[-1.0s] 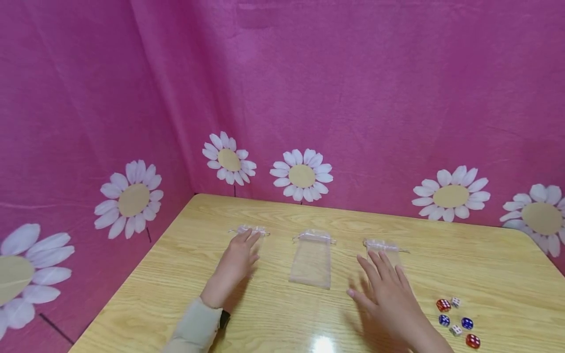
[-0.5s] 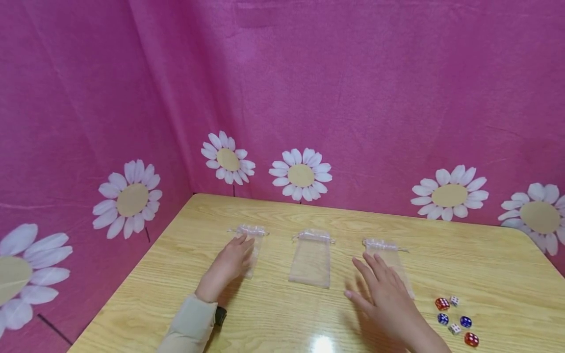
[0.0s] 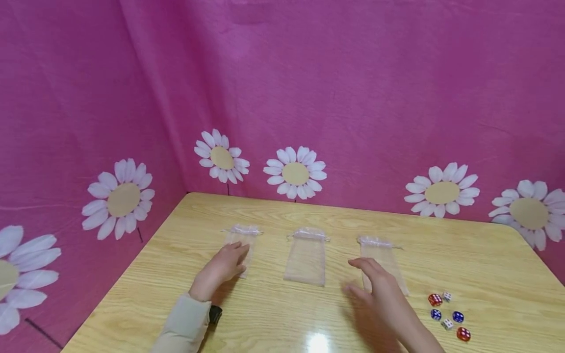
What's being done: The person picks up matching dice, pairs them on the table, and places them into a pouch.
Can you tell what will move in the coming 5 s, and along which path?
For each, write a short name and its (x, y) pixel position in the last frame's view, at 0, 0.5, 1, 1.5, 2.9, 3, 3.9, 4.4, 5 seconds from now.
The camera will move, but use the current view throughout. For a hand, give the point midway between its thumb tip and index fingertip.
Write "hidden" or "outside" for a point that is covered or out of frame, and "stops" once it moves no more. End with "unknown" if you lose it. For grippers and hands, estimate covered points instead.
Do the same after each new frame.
red translucent die: (434, 299) (434, 299) (434, 299) (434, 299) (430, 294) (429, 293) (397, 290) (366, 301) (340, 324)
right hand: (348, 268) (361, 273) (399, 274) (428, 281) (425, 291) (424, 290) (395, 286) (366, 296) (338, 322)

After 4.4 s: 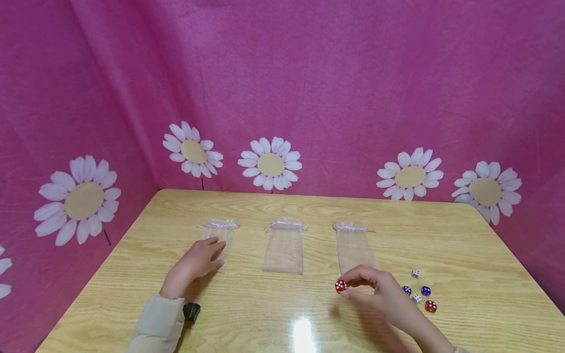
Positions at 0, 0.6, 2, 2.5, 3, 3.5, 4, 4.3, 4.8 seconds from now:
red translucent die: (341, 285) (317, 310) (315, 327) stops
right hand: (340, 281) (315, 308) (316, 324) (341, 309) (370, 287) (389, 277) (397, 279) (400, 284) (403, 288)

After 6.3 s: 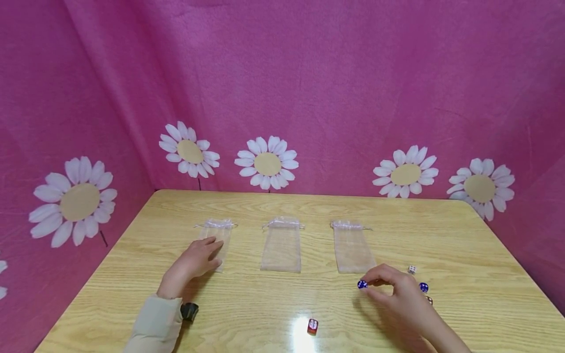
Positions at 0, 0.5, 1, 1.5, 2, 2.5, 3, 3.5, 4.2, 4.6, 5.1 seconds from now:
blue translucent die: (362, 284) (337, 309) (330, 323) stops
sheer drawstring pouch: (214, 244) (214, 244) (214, 244) (213, 247) (214, 248) (216, 247) (220, 244) (229, 238) (258, 239) (274, 248) (283, 255)
right hand: (361, 282) (335, 307) (328, 324) (329, 327) (326, 327) (324, 319) (324, 316) (326, 307) (325, 291) (322, 278) (319, 263)

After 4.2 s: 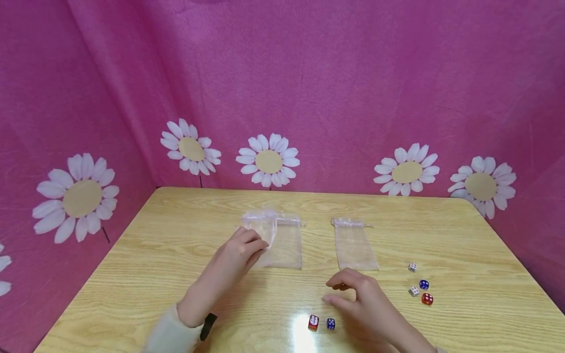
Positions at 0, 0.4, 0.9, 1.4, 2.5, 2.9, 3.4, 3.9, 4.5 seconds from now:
sheer drawstring pouch: (260, 236) (275, 245) (284, 252) (296, 264) (298, 273) (295, 276) (296, 278) (292, 276) (291, 281)
left hand: (271, 248) (284, 259) (292, 266) (301, 274) (289, 244) (285, 244) (286, 254) (281, 249) (283, 254)
right hand: (326, 288) (323, 275) (321, 260) (311, 256) (314, 258) (311, 264) (310, 266) (317, 252) (317, 263)

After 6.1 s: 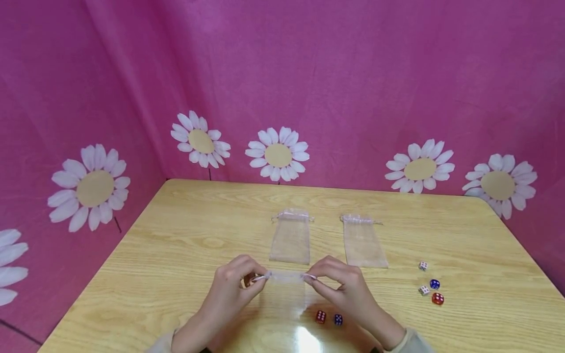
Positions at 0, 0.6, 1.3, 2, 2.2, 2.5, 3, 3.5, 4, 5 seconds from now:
sheer drawstring pouch: (284, 294) (283, 291) (286, 287) (287, 285) (287, 284) (288, 283) (288, 281) stops
left hand: (271, 272) (270, 276) (272, 275) (272, 280) (273, 281) (274, 284) (275, 285) stops
right hand: (307, 275) (306, 277) (308, 276) (306, 279) (306, 279) (305, 280) (309, 279) (318, 279) (332, 282) (336, 314)

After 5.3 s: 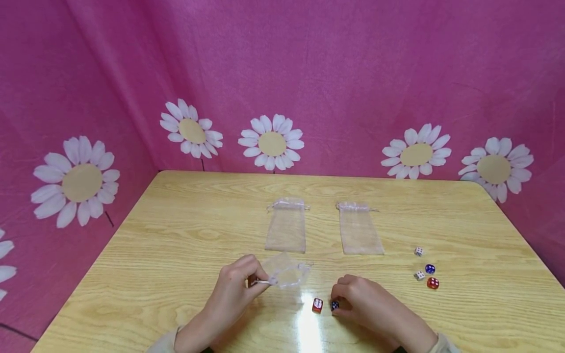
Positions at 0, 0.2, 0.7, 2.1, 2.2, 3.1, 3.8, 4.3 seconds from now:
blue translucent die: (335, 305) (334, 304) (329, 294) (298, 284) (290, 287) (274, 265) stops
right hand: (334, 304) (333, 303) (328, 292) (300, 280) (300, 280) (324, 268) (317, 287) (317, 301)

